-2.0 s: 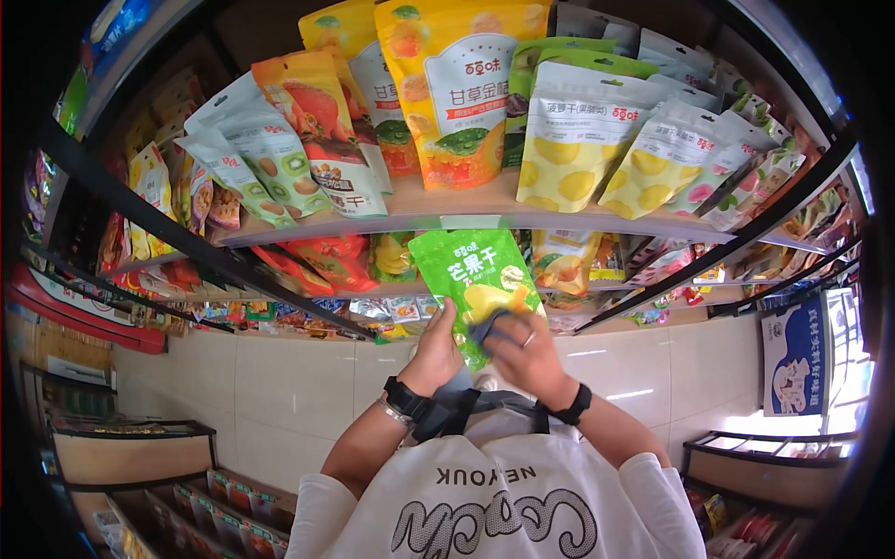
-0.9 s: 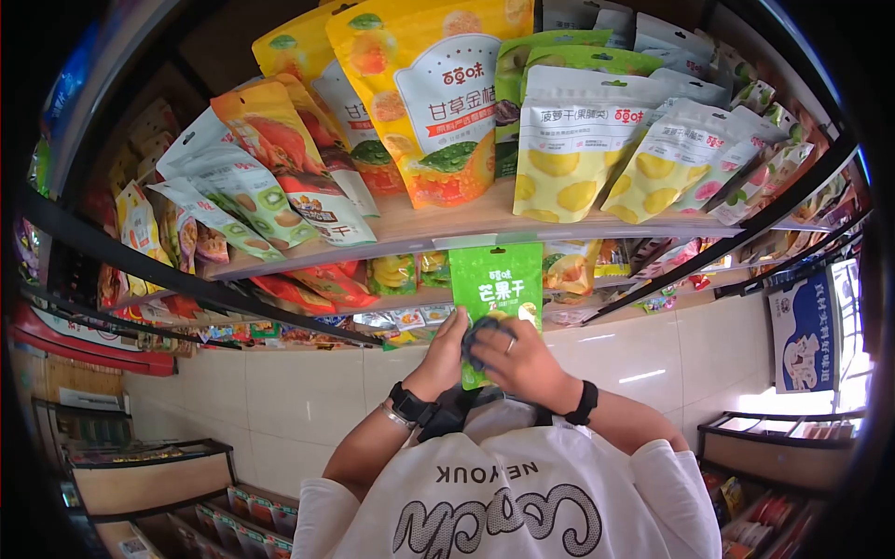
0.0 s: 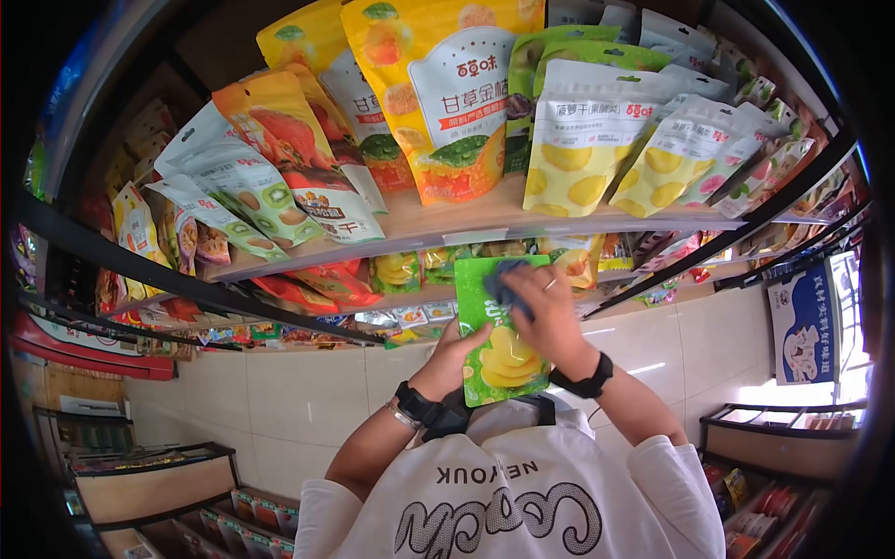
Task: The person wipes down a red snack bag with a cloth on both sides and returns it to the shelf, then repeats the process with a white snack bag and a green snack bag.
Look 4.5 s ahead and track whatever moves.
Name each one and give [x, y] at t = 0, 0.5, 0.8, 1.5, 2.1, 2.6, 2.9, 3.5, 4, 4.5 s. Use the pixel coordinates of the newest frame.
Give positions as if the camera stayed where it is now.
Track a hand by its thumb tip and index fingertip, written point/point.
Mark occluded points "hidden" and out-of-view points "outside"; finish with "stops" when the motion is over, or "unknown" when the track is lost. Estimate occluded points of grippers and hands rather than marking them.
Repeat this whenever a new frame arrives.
blue-grey cloth: [505, 286] [481, 316] [493, 322] [512, 347] [512, 344] [544, 351] [523, 347] [478, 331] [505, 277] [490, 283]
green dried mango bag: [503, 330] [512, 322] [503, 316] [491, 317] [483, 323] [488, 333] [498, 323] [484, 301] [488, 309] [494, 317]
left hand: [484, 322]/[496, 302] [508, 331]/[505, 298] [478, 299]/[493, 290] [458, 291]/[483, 283] [441, 298]/[473, 289] [453, 301]/[467, 293] [493, 342]/[488, 296] [455, 304]/[486, 297] [465, 304]/[487, 299] [472, 310]/[490, 300]
right hand: [520, 310]/[508, 279] [509, 322]/[493, 295] [513, 343]/[496, 317] [528, 368]/[512, 342] [528, 362]/[514, 346] [519, 348]/[528, 332] [508, 353]/[510, 331] [494, 351]/[477, 316] [508, 307]/[510, 265] [507, 307]/[494, 278]

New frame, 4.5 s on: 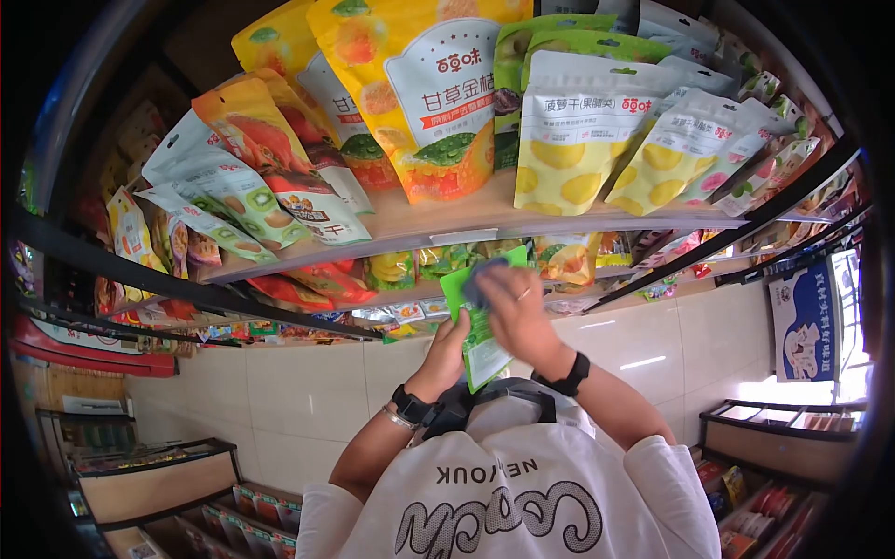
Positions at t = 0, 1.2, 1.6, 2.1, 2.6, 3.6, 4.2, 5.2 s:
blue-grey cloth: [481, 284] [475, 349] [485, 349] [520, 313] [543, 341] [490, 332] [499, 304] [479, 306]
green dried mango bag: [487, 317] [468, 309] [471, 314] [474, 316] [488, 328] [482, 310] [494, 314] [453, 277]
left hand: [464, 310]/[483, 299] [424, 286]/[469, 280] [431, 291]/[478, 287] [427, 295]/[469, 288] [443, 300]/[480, 296] [462, 309]/[484, 303] [482, 314]/[498, 307] [448, 281]/[469, 275]
right hand: [499, 308]/[484, 278] [491, 369]/[468, 351] [504, 368]/[481, 351] [531, 328]/[526, 297] [520, 334]/[521, 313] [504, 359]/[491, 346] [500, 329]/[497, 308] [482, 328]/[479, 309]

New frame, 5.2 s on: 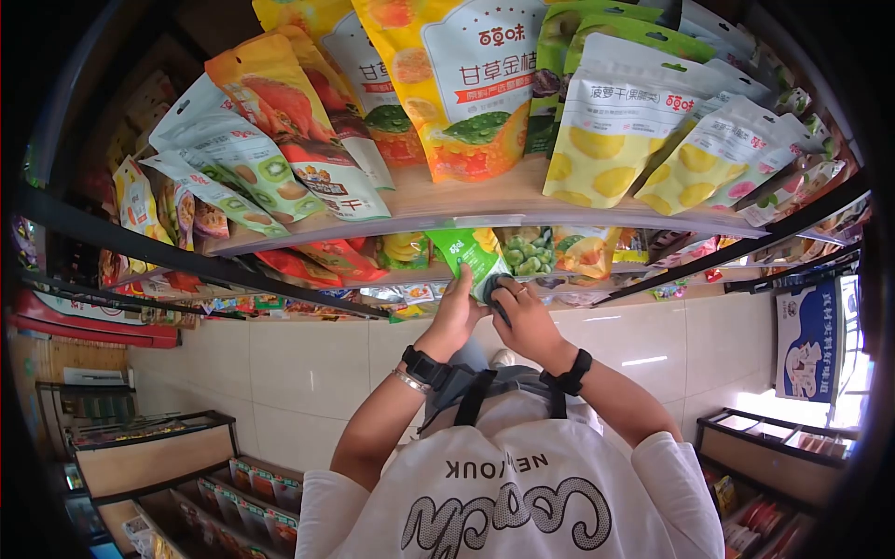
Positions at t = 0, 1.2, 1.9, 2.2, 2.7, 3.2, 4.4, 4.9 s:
blue-grey cloth: [495, 293] [534, 294] [527, 283] [522, 275] [521, 284] [525, 298] [521, 331] [493, 321]
green dried mango bag: [471, 261] hidden hidden hidden hidden [456, 245] stops
green dried mango bag: hidden [513, 262] [506, 266] [499, 271] [500, 260] [496, 268] [498, 325] [513, 322]
left hand: [466, 265]/[487, 260] [453, 230]/[451, 230] [458, 237]/[457, 242] [458, 236]/[466, 240] [494, 258]/[499, 259] [465, 282]/[464, 293] [473, 313]/[495, 304] [485, 309]/[506, 297]
right hand: [497, 316]/[495, 297] [530, 254]/[537, 251] [521, 240]/[525, 231] [519, 235]/[524, 223] [505, 240]/[510, 229] [503, 271]/[503, 261] [544, 328]/[552, 308] [504, 341]/[499, 308]

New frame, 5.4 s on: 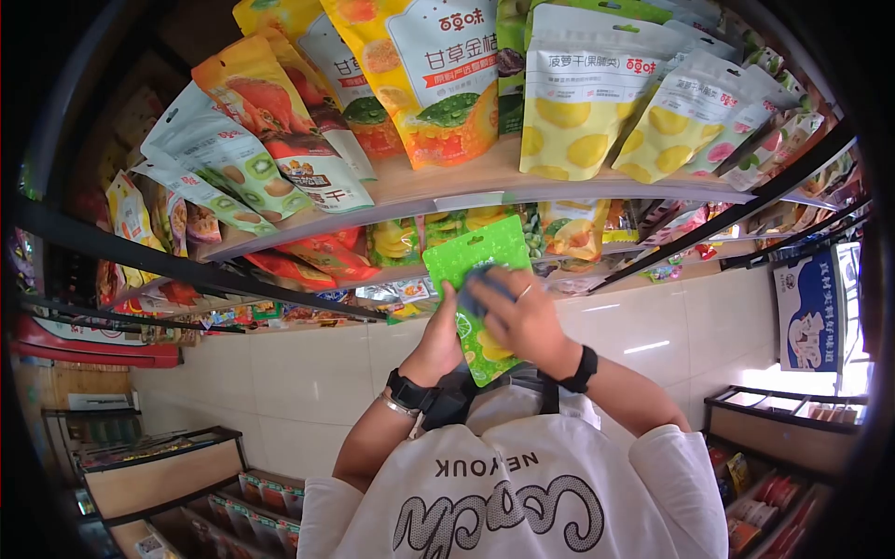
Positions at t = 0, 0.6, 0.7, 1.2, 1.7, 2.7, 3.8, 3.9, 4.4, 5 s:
blue-grey cloth: [480, 291] [470, 345] [479, 343] [517, 265] [502, 310] [493, 310] [482, 266] [471, 293] [486, 313] [505, 299]
green dried mango bag: [484, 298] [466, 289] [461, 291] [468, 303] [461, 292] [463, 269] [484, 304] [487, 301] [473, 284] [504, 303]
left hand: [443, 280]/[483, 273] [415, 275]/[462, 269] [411, 279]/[459, 270] [413, 288]/[459, 274] [412, 281]/[452, 264] [465, 306]/[474, 276] [459, 291]/[493, 289] [459, 290]/[494, 287] [437, 274]/[487, 267] [478, 292]/[512, 292]
right hand: [493, 311]/[476, 284] [488, 359]/[461, 349] [497, 361]/[473, 350] [527, 282]/[515, 252] [513, 329]/[499, 301] [485, 315]/[483, 298] [497, 279]/[487, 253] [490, 296]/[477, 267] [496, 333]/[479, 312] [521, 309]/[511, 282]

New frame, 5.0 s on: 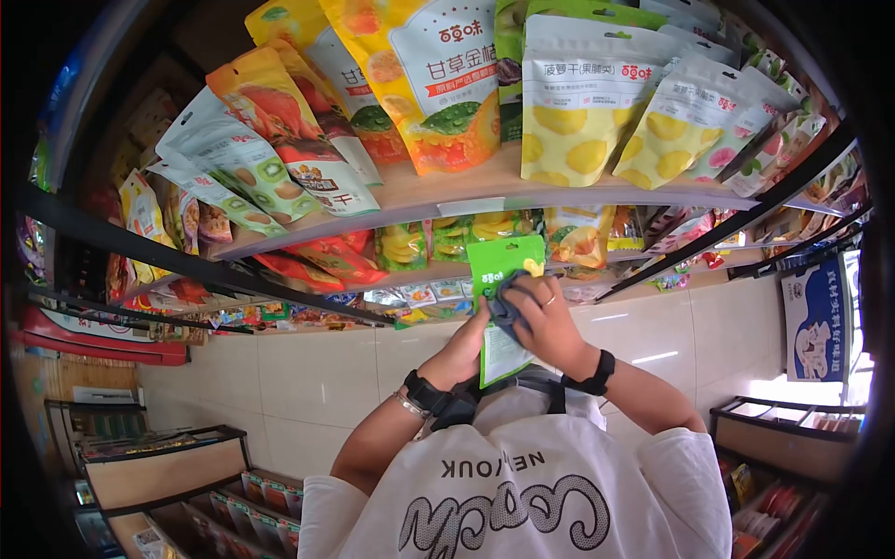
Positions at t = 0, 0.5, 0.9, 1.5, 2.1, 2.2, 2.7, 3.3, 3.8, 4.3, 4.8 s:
blue-grey cloth: [506, 303] [515, 299] [509, 283] [490, 296] [538, 297] [535, 294] [525, 245] hidden hidden hidden hidden
green dried mango bag: [506, 307] [490, 291] [485, 291] [463, 266] [482, 274] [487, 269] [493, 247] [498, 255] hidden hidden hidden
left hand: [480, 296]/[515, 297] [466, 282]/[507, 281] [462, 277]/[503, 278] [472, 294]/[483, 277] [476, 284]/[477, 276] [481, 272]/[478, 261] [471, 240]/[469, 241] [436, 231]/[451, 233] stops
right hand: [522, 314]/[513, 287] [521, 306]/[525, 276] [514, 291]/[515, 261] [498, 321]/[493, 293] [512, 297]/[524, 286] [512, 285]/[525, 278] [509, 220]/[515, 210] [516, 218]/[522, 212] unknown

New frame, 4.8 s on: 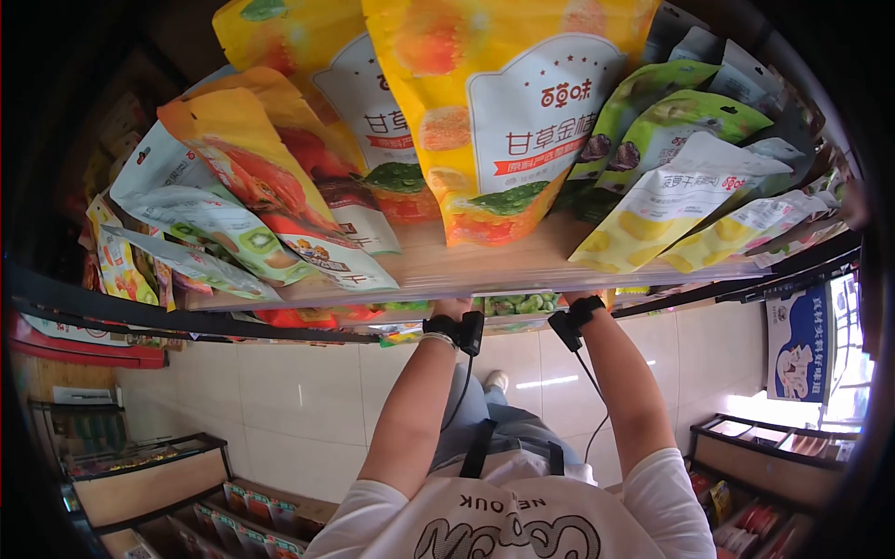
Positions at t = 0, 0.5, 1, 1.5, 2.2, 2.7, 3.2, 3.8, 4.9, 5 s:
blue-grey cloth: hidden hidden [530, 301] [544, 356] [550, 379] [490, 416] [525, 376] [530, 349] [504, 383] [514, 358]
green dried mango bag: hidden hidden [501, 300] [502, 342] [485, 360] [482, 350] [496, 357] [523, 373] [514, 370] [515, 370]
left hand: [440, 273]/[449, 270] [450, 267]/[455, 265] [488, 301]/[494, 302] [456, 334]/[483, 335] [473, 368]/[491, 353] [459, 359]/[493, 347] [483, 363]/[509, 350] [519, 385]/[525, 360] [481, 355]/[507, 349] [477, 352]/[509, 347]

